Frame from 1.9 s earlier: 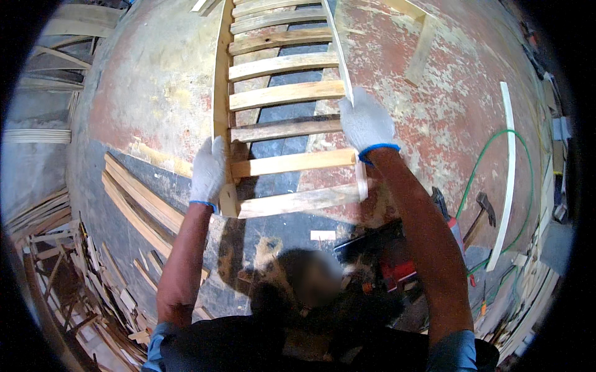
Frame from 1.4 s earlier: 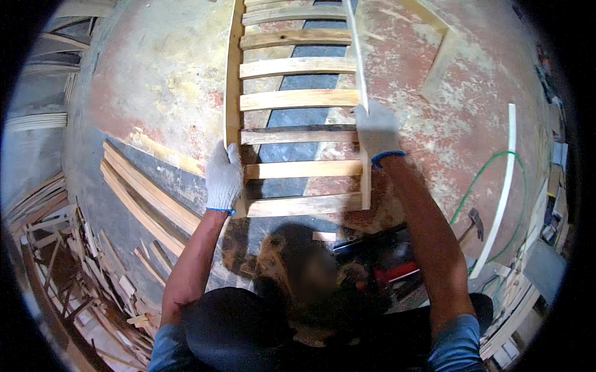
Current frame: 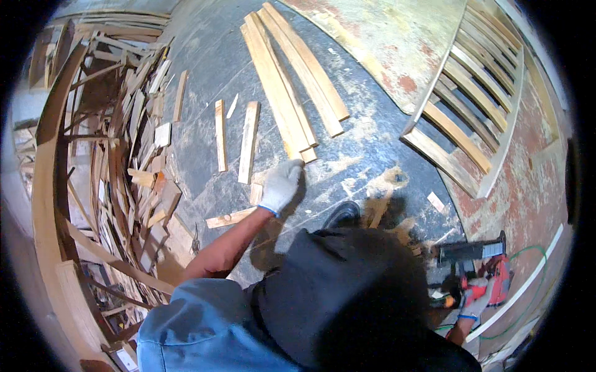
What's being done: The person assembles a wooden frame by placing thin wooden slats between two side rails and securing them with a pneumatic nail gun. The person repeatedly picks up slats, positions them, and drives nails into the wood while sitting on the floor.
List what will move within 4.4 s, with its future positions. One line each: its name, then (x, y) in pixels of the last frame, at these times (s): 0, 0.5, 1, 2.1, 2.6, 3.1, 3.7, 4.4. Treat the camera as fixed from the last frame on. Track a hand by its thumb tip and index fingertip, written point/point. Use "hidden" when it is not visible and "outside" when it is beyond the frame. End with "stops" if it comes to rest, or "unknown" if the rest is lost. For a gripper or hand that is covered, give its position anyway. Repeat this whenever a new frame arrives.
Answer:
red pneumatic nail gun: (490, 274) (517, 266) (520, 264) (496, 237) (487, 231) (499, 236) (496, 241) (493, 252)
short pale wooden plank: (249, 142) (250, 142) (273, 119) (249, 110) stops
brown-streaked wooden slat: hidden hidden hidden (213, 244) (213, 240) (233, 145) (295, 91) (318, 70)
green air hose: (535, 247) (499, 278) (458, 302) hidden hidden hidden (533, 235) (531, 236)
left hand: (296, 170)/(299, 164) (257, 130)/(246, 121) (256, 95)/(278, 95) (218, 173)/(219, 171) (220, 246)/(215, 240) (223, 130)/(246, 127) (281, 98)/(274, 98) (155, 145)/(149, 154)
right hand: (493, 278)/(485, 282) (511, 275)/(514, 274) (517, 273)/(521, 271) (510, 251)/(513, 248) (497, 249)/(507, 244) (506, 252)/(509, 249) (506, 260)/(509, 252) (502, 273)/(508, 259)

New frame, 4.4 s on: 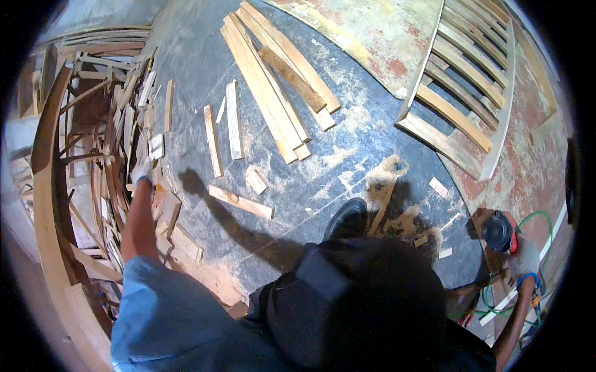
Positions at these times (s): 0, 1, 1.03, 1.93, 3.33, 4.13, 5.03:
red pneumatic nail gun: (501, 233) (514, 225) (514, 224) (517, 235) (497, 257) stops
golden wooden slat: hidden (451, 131) (467, 143) (451, 142) (452, 140) (456, 141) (449, 138)
green air hose: (538, 213) (548, 214) (547, 213) (547, 212) (551, 221) stops
left hand: (149, 158)/(145, 167) (436, 148)/(437, 122) (448, 155)/(450, 130) (477, 169)/(463, 151) (470, 162)/(457, 140) (469, 163)/(457, 141) (465, 160)/(451, 140)
right hand: (512, 254)/(517, 239) (513, 252)/(517, 239) (513, 252)/(517, 240) (512, 255)/(518, 241) (492, 204)/(495, 217) (462, 133)/(468, 137) (466, 136)/(471, 141)

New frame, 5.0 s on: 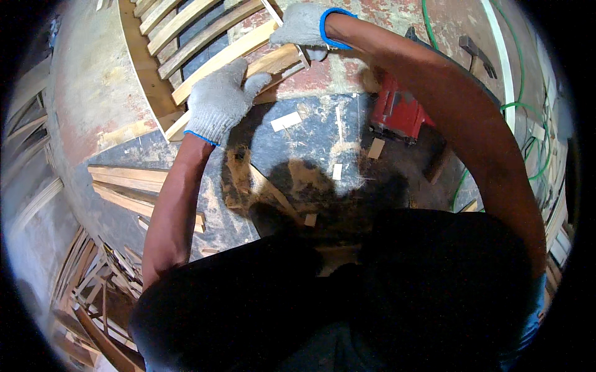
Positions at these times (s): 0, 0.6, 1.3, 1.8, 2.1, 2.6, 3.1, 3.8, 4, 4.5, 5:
red pneumatic nail gun: (404, 112) (404, 112) (404, 112) (404, 112) (404, 112) (404, 112) (417, 94) (374, 39) (362, 44) (381, 52) (413, 68)
green air hose: (517, 51) (517, 51) (517, 51) (517, 51) (517, 51) (517, 51) outside (491, 14) outside (491, 16) (507, 41)
left hand: (268, 76)/(242, 79) (271, 81)/(244, 81) (272, 79)/(249, 80) (272, 81)/(246, 81) (270, 82)/(249, 80) (289, 74)/(266, 69) (292, 74)/(270, 73) (312, 65)/(285, 66) stops
right hand: (265, 43)/(284, 32) (273, 39)/(284, 33) (300, 9)/(313, 32) (269, 38)/(295, 43) (273, 37)/(289, 40) (386, 50)/(392, 47) (436, 110)/(434, 77) (423, 69)/(424, 79) (407, 68)/(409, 77) (411, 76)/(401, 78) (424, 88)/(419, 98)

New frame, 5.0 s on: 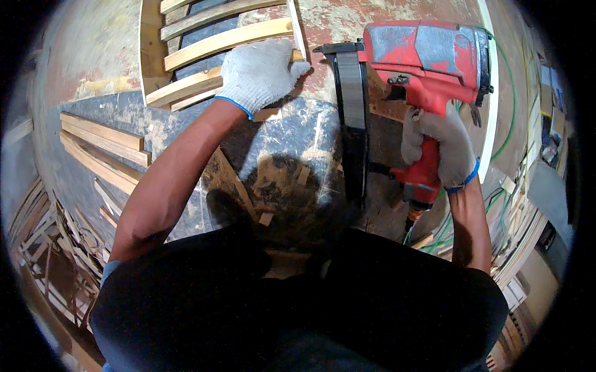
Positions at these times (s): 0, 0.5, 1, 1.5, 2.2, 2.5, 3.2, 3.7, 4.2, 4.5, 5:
red pneumatic nail gun: (421, 88) (413, 96) (422, 110) (408, 108) (406, 105) (406, 103) (393, 95) (391, 91) (390, 90) (393, 87) (395, 86)
green air hose: (512, 88) (513, 83) (517, 95) (460, 127) (462, 125) (462, 126) (460, 118) (460, 114) stops
left hand: (307, 67)/(283, 57) (311, 68)/(278, 63) (304, 65)/(275, 60) (313, 66)/(279, 61) (306, 64)/(276, 60) (301, 68)/(274, 58) (246, 78)/(228, 63) stops
right hand: (415, 115)/(407, 123) (407, 116)/(407, 139) (414, 133)/(413, 154) (401, 130)/(401, 147) (400, 124)/(399, 146) (402, 118)/(400, 135) (403, 102)/(389, 107) (399, 99)/(387, 105) (400, 97)/(386, 102) stops

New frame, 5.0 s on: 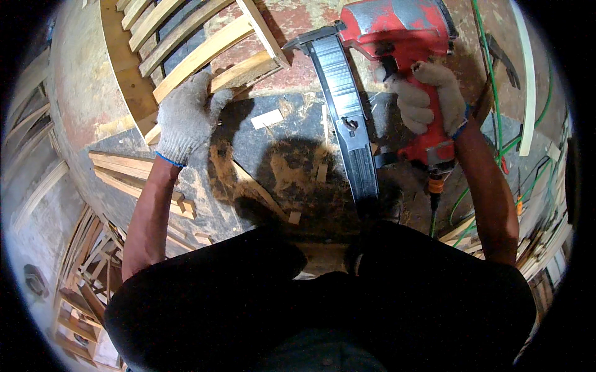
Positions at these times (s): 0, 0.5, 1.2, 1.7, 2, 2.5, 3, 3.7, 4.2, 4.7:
slatted wooden frame: (182, 33) (182, 33) (171, 36) (127, 64) (143, 50) (156, 39) (242, 50) stops
red pneumatic nail gun: (399, 58) (412, 46) (415, 49) (415, 49) (416, 51) (431, 60) (498, 102) (482, 138) (441, 156) (399, 150)
golden wooden slat: (210, 89) (210, 92) (243, 155) outside outside outside outside outside stops
green air hose: (492, 79) hidden hidden hidden hidden hidden hidden (563, 188) (567, 164) (564, 147)
left hand: (229, 93)/(210, 83) (178, 74)/(163, 64) (143, 111)/(148, 119) (155, 123)/(137, 107) (151, 105)/(144, 98) (180, 85)/(170, 87) (307, 60)/(302, 32) outside outside outside
right hand: (415, 63)/(398, 74) (435, 67)/(424, 57) (296, 139)/(289, 151) outside (415, 69)/(442, 52) (418, 76)/(427, 75) (484, 140)/(493, 118) (456, 164)/(455, 178) (424, 198)/(453, 136) (418, 179)/(434, 141)

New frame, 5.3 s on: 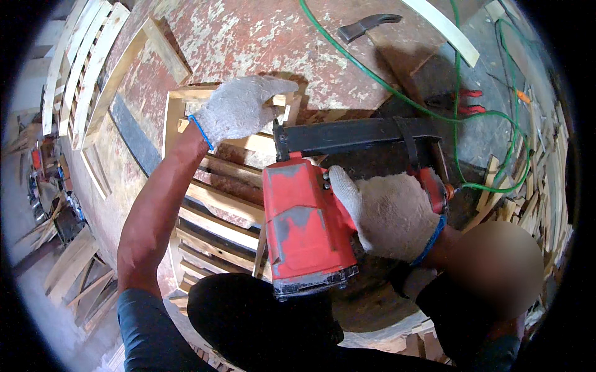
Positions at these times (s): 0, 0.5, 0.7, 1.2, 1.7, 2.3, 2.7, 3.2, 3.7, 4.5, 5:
red pneumatic nail gun: (321, 209) (319, 203) (317, 205) (316, 204) (317, 201) (370, 99) (377, 111) (379, 167) (371, 169) stops
green air hose: (391, 90) (383, 121) (399, 114) (407, 111) (390, 109) (300, 35) (308, 41) (393, 116) (376, 115) (359, 116) (352, 120)
left hand: (279, 111)/(290, 86) (294, 110)/(293, 90) (294, 108)/(294, 94) (291, 111)/(292, 96) (252, 111)/(247, 90) (246, 104)/(247, 91) (248, 103)/(247, 92) (245, 102)/(248, 89) (242, 99)/(248, 89) stops
right hand: (355, 216)/(344, 170) (356, 222)/(366, 209) (355, 217)/(344, 173) (353, 218)/(336, 159) (361, 221)/(345, 165) (376, 122)/(390, 146) (382, 140)/(388, 163) (384, 182)/(376, 207) (377, 182)/(370, 207) (373, 186)/(368, 208) (375, 188)/(367, 211)

